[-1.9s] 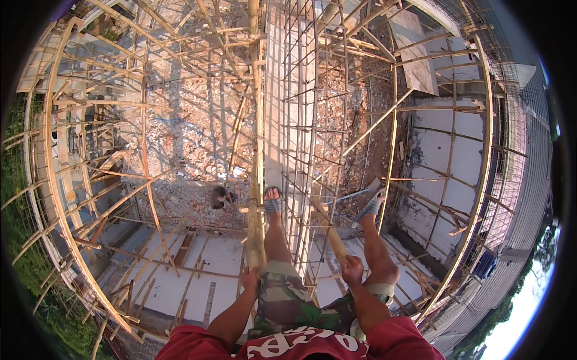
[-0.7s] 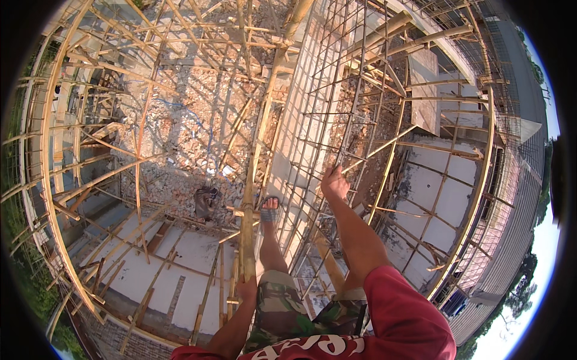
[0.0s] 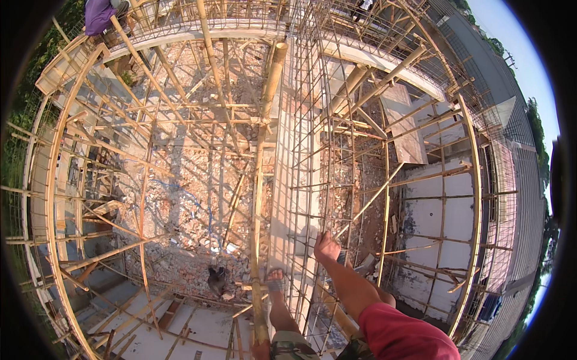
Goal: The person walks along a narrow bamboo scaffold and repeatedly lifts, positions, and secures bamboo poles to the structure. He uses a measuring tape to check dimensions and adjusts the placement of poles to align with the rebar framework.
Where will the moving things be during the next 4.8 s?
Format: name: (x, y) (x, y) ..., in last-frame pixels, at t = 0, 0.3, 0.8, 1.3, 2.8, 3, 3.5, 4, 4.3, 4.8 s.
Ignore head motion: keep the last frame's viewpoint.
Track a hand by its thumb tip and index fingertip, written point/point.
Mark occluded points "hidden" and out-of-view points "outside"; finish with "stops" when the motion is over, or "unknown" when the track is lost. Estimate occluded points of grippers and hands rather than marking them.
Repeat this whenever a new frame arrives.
left hand: (269, 339)/(262, 338) (272, 340)/(265, 339) (272, 342)/(259, 342) (274, 339)/(264, 340) (259, 343)/(257, 345) (257, 346)/(258, 347) (254, 351)/(255, 351) stops
right hand: (319, 234)/(324, 237) (321, 234)/(327, 237) (320, 234)/(328, 237) (322, 233)/(332, 235) (314, 255)/(330, 255) (320, 256)/(330, 251) (320, 187)/(334, 172) (320, 187)/(335, 184) stops

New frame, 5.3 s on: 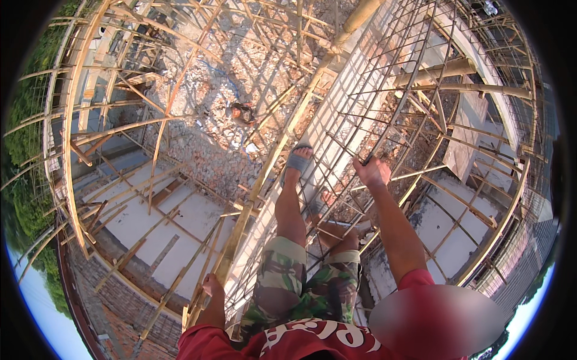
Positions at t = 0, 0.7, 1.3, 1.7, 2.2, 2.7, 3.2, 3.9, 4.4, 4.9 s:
left hand: (211, 273)/(212, 274) (205, 278)/(206, 283) (201, 278)/(207, 286) (207, 246)/(195, 252) (361, 10)/outside outside outside outside stops
right hand: (354, 159)/(367, 165) (353, 162)/(367, 170) (350, 163)/(362, 173) (348, 167)/(361, 175) (342, 166)/(352, 175) (338, 173)/(347, 178) (468, 63)/(478, 72) (456, 64)/(455, 80) stops

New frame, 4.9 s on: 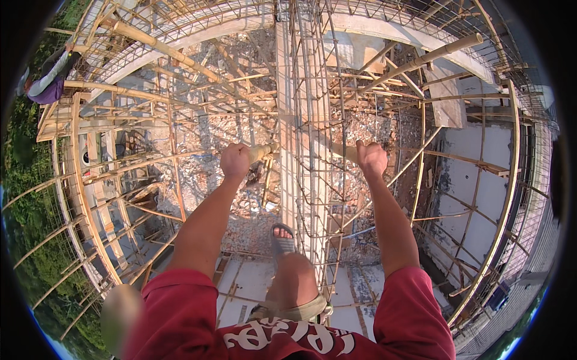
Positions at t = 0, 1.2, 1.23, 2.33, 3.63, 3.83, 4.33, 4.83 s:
left hand: (243, 148)/(247, 150) (248, 169)/(250, 168) (248, 168)/(250, 167) (243, 174)/(242, 168) (252, 202)/(249, 216) (252, 204)/(247, 217) (255, 206)/(250, 218) (252, 188)/(246, 198)
right hand: (359, 140)/(368, 154) (363, 167)/(367, 173) (362, 164)/(367, 171) (359, 165)/(362, 171) (368, 144)/(375, 141) (343, 43)/(356, 38) outside outside

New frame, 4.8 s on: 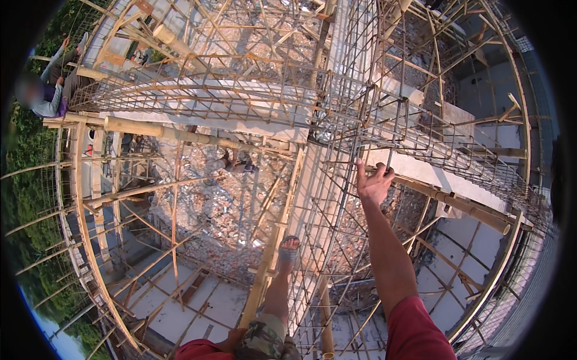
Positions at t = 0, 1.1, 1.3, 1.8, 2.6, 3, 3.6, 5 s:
left hand: (246, 325)/(240, 327) (243, 75)/(236, 89) (240, 75)/(233, 87) (239, 76)/(233, 86) (241, 81)/(236, 93) (237, 95)/(233, 104) (241, 100)/(238, 111) (237, 111)/(209, 114)
right hand: (360, 163)/(381, 167) (355, 174)/(376, 177) (354, 175)/(375, 177) (353, 176)/(375, 178) (352, 183)/(375, 183) (348, 197)/(369, 194) (391, 60)/(408, 58) (360, 66)/(374, 64)

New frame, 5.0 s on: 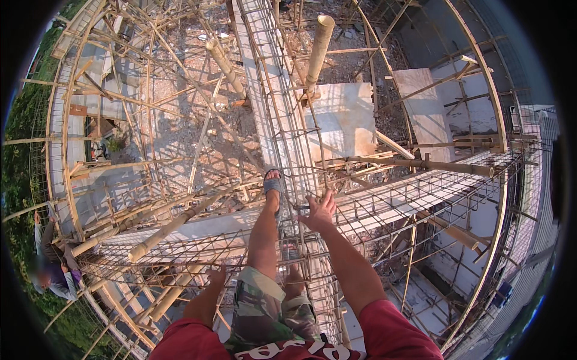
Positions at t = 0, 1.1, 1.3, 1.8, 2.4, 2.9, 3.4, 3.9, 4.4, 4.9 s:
left hand: (222, 266)/(205, 272) (224, 206)/(205, 206) (212, 61)/(192, 57) (216, 47)/(214, 51) (216, 49)/(213, 57) (212, 60)/(210, 65) (208, 64)/(207, 72) (211, 67)/(210, 75) (213, 72)/(212, 78) (207, 82)/(207, 90)
right hand: (291, 219)/(304, 195) (299, 231)/(313, 209) (294, 229)/(308, 208) (304, 232)/(314, 216) (316, 25)/(323, 32) (325, 30)/(331, 35) (321, 32)/(325, 42) (322, 34)/(327, 45) (323, 39)/(328, 49) (318, 39)/(320, 50)

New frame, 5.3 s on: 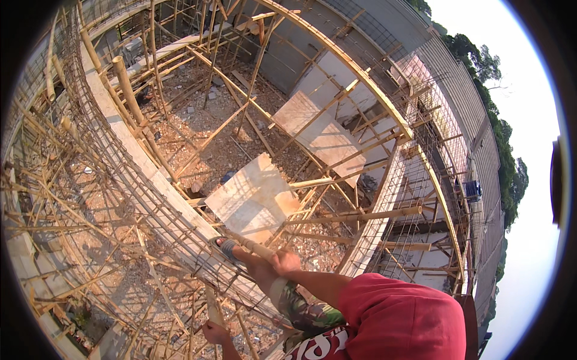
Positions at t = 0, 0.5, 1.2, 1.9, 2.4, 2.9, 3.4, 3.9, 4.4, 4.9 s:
left hand: (205, 322)/(209, 325) (215, 323)/(217, 324) (228, 331)/(229, 331) (235, 331)/(234, 329) (236, 332)/(234, 330) (238, 334)/(236, 333) (240, 334)/(239, 334) (244, 336)/(244, 337) (243, 334)/(242, 336) (259, 332)/(258, 334)
right hand: (275, 254)/(277, 256) (282, 254)/(286, 254) (298, 260)/(297, 261) (140, 198)/(138, 184) (136, 208)/(150, 194) (136, 208)/(149, 197) (137, 209)/(150, 199) (138, 210)/(150, 199) (142, 213)/(154, 203) (146, 212)/(156, 201)

